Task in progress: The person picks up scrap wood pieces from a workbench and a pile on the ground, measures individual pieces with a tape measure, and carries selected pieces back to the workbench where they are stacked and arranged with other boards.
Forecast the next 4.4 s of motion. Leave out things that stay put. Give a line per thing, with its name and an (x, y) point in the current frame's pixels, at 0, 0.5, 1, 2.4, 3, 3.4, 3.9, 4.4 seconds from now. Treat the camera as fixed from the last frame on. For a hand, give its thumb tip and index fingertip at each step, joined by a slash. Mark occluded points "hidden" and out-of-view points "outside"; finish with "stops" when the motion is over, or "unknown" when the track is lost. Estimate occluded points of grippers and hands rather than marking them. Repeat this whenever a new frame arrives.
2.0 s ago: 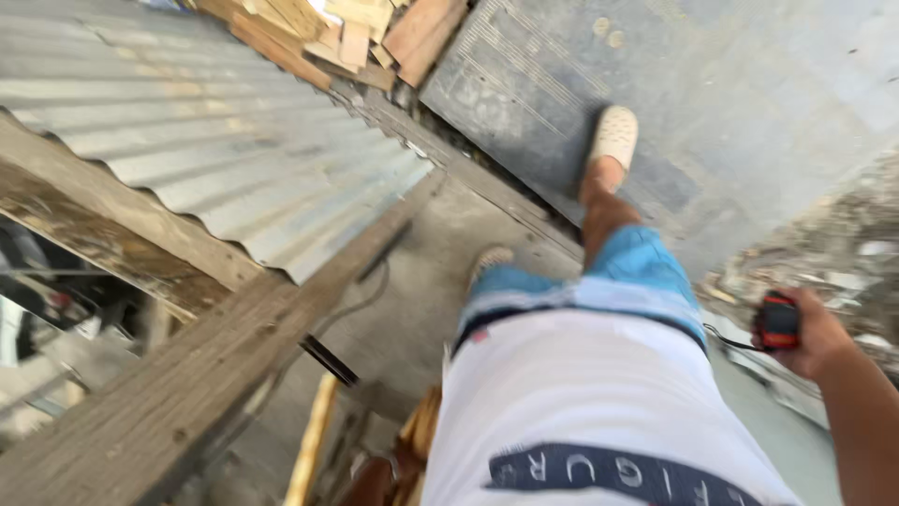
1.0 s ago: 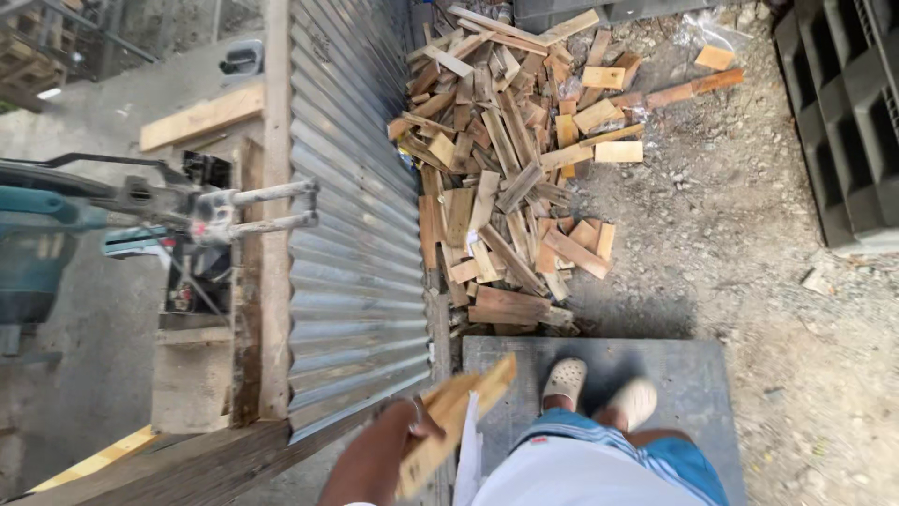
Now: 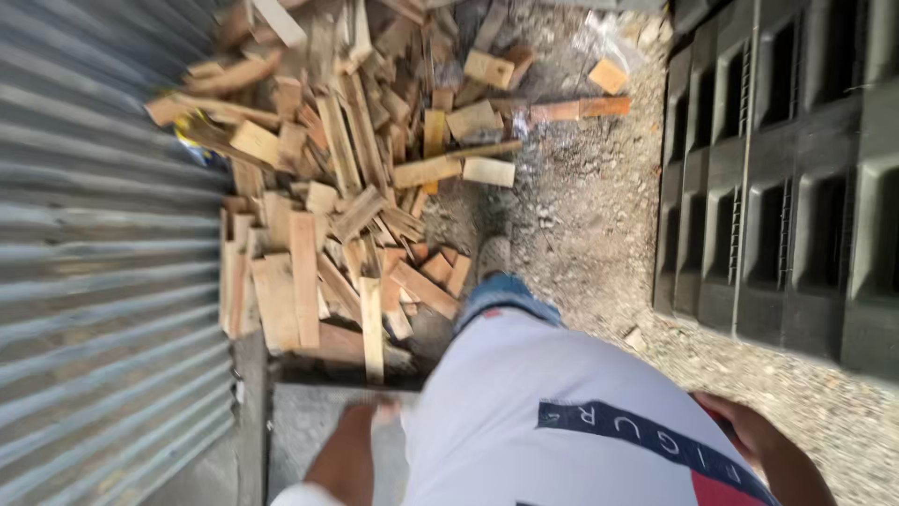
red and black tape measure: (716, 419) (723, 145) (566, 104) (522, 31) (474, 79) (471, 88) (475, 85) (482, 86)
short wide board with dark knot: (489, 69) (489, 69) (489, 69) (482, 57) (397, 55) (398, 69) (407, 67) (415, 64)
left hand: (406, 398)/(387, 378) (500, 131)/(484, 113) (542, 120)/(539, 123) (486, 70)/(484, 72) (417, 73)/(410, 64) (412, 87)/(407, 84) (416, 83)/(410, 80) (419, 84)/(414, 80)
right hand: (689, 380)/(668, 385) (697, 139)/(688, 130) (578, 95)/(543, 67) (512, 33)/(509, 29) (468, 84)/(459, 84) (465, 92)/(458, 96) (470, 89)/(461, 95) (478, 82)/(465, 98)

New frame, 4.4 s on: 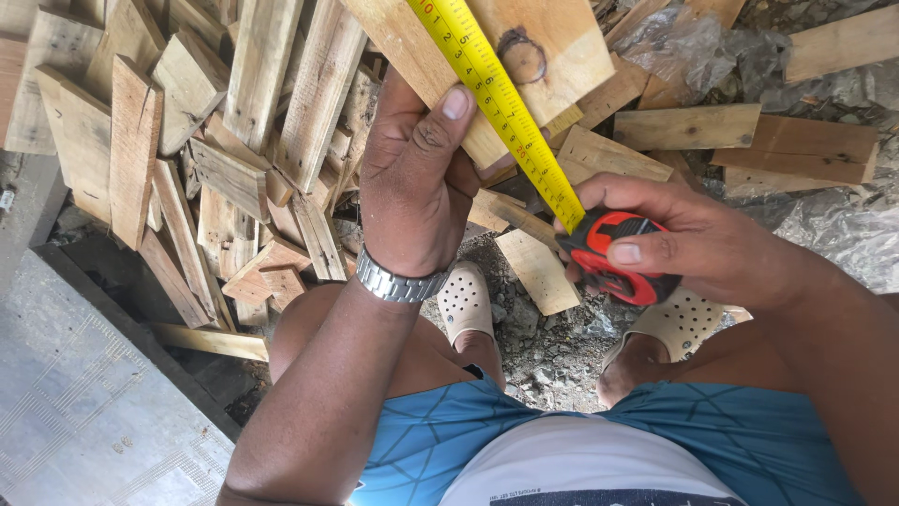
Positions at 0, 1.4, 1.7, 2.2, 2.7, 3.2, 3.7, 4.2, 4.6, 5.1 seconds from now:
red and black tape measure: (622, 257) (636, 268) (651, 222) (848, 73) (869, 195) outside (797, 111) (731, 140) (699, 178) (731, 136)
short wide board with dark knot: (485, 35) (499, 57) (505, 85) (580, 199) (560, 182) stops
pinkish-grey striped plank: hidden hidden hidden hidden hidden hidden (517, 25) (603, 125) stops
left hand: (450, 104)/(465, 68) (456, 117)/(474, 76) (505, 132)/(496, 93) (563, 162)/(567, 125) outside (634, 72)/(637, 34) (350, 3)/outside (441, 139)/(420, 95) (417, 137)/(401, 91) (394, 133)/(372, 86)
right hand: (620, 252)/(566, 219) (638, 261)/(583, 243) (639, 220)/(601, 195) outside outside/(873, 114) outside (792, 86)/(763, 59) (682, 173)/(715, 119) (671, 215)/(704, 184) (688, 175)/(729, 139)

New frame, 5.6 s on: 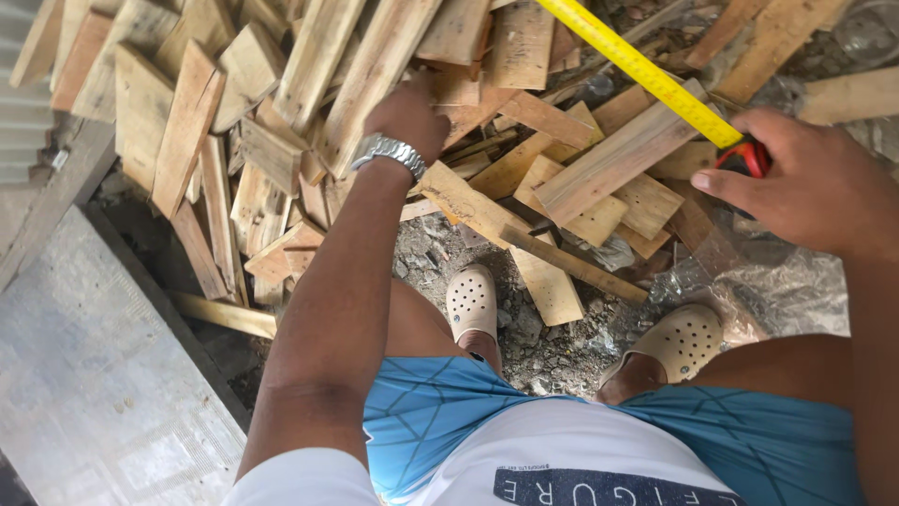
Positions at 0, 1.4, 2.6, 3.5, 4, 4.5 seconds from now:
red and black tape measure: (744, 157) (791, 122) (778, 129) (774, 112) (774, 158) (698, 135)
small brown angled offcut: hidden (565, 96) (531, 123) stops
long thick pale plank: (317, 53) (317, 53) (317, 53) (277, 8) outside hidden
left hand: (443, 118)/(420, 73) (500, 50)/(462, 26) (363, 48)/(295, 20) (260, 54)/(230, 48) (286, 54)/(224, 13) outside
right hand: (700, 185)/(740, 148) (748, 120)/(768, 96) (730, 134)/(757, 100) (731, 117)/(756, 96) (734, 164)/(758, 133) (665, 147)/(666, 104)

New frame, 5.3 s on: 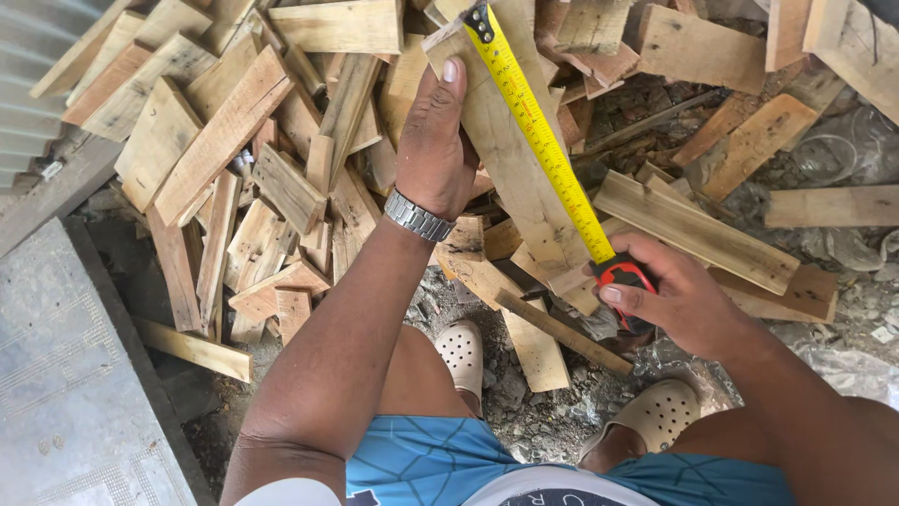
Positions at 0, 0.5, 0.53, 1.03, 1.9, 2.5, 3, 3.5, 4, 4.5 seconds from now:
red and black tape measure: (627, 294) (675, 254) (672, 255) (662, 258) (620, 467) outside outside outside outside outside
long pale cracked plank: (513, 155) (461, 122) (458, 120) (483, 112) (489, 175) stops
left hand: (445, 71)/(472, 47) (300, 64)/(335, 30) (298, 66)/(335, 32) (409, 82)/(396, 51) (546, 321)/(555, 322) outside outside outside/(271, 479) outside outside
right hand: (607, 293)/(596, 266) (674, 237)/(654, 215) (674, 238)/(652, 216) (655, 237)/(641, 223) (587, 454)/(589, 432) outside outside outside outside/(489, 481) outside

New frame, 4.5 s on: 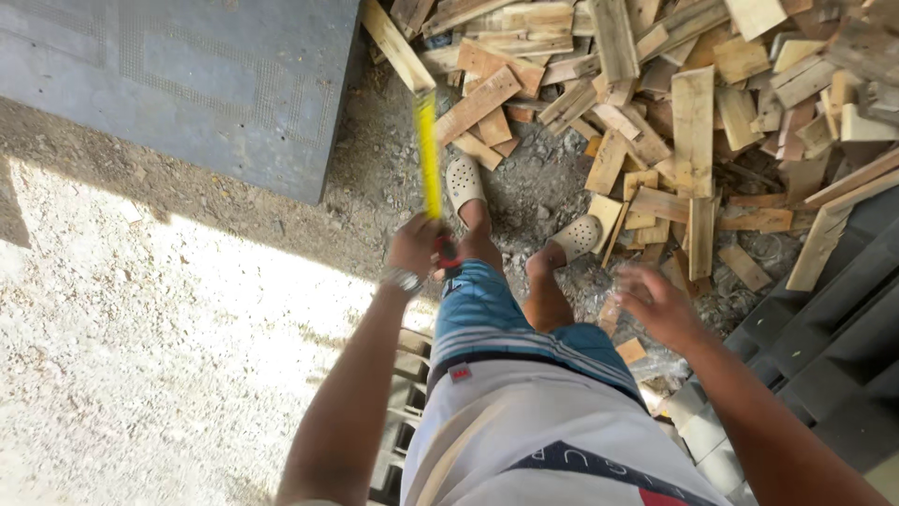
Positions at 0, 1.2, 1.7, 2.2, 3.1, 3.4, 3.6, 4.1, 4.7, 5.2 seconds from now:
red and black tape measure: (441, 253) (523, 196) (465, 145) (462, 136) (467, 122) (487, 111) (505, 102) (485, 105) (470, 118) (468, 124)
brown board with nail holes: hidden hidden hidden hidden hidden outside outside (502, 7) (492, 3) (495, 16)
left hand: (443, 241)/(442, 225) (459, 100)/(457, 98) outside outside unknown
right hand: (616, 297)/(620, 270) (519, 178)/(514, 182) (456, 130)/(457, 138) (462, 120)/(458, 126) (462, 112)/(461, 115) (479, 102)/(484, 100) (499, 94)/(504, 91) (479, 94)/(480, 93) (466, 109)/(466, 105) (465, 116)/(463, 109)

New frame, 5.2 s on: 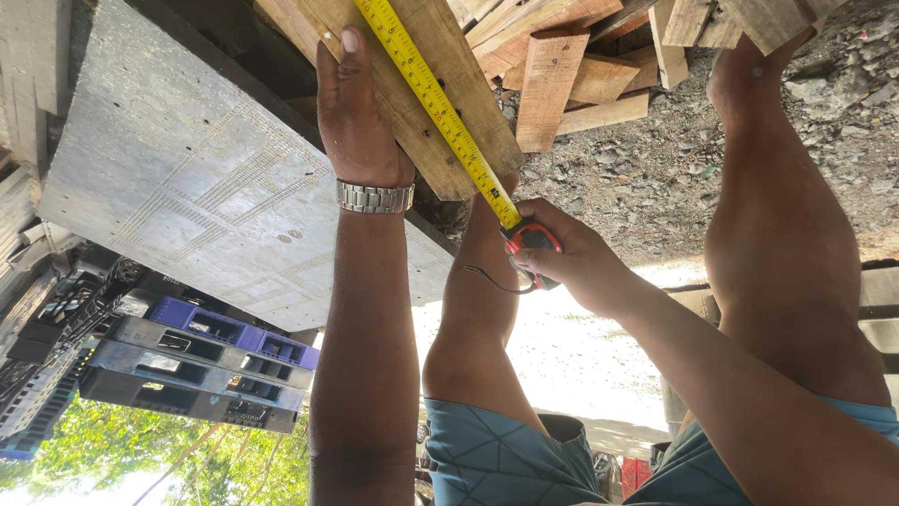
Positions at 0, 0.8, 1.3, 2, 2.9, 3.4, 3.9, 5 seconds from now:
red and black tape measure: (534, 253) (523, 259) (524, 245) (552, 205) (545, 186) (554, 188) (552, 186) (567, 171)
left hand: (342, 46)/(350, 12) (354, 39)/(361, 16) (403, 101)/(389, 88) outside outside outside outside outside
right hand: (520, 260)/(510, 222) (506, 268)/(498, 227) (506, 256)/(506, 216) (545, 194)/(541, 163) (544, 172)/(533, 140) (551, 175)/(539, 145) (549, 171)/(535, 142) (581, 149)/(573, 124)

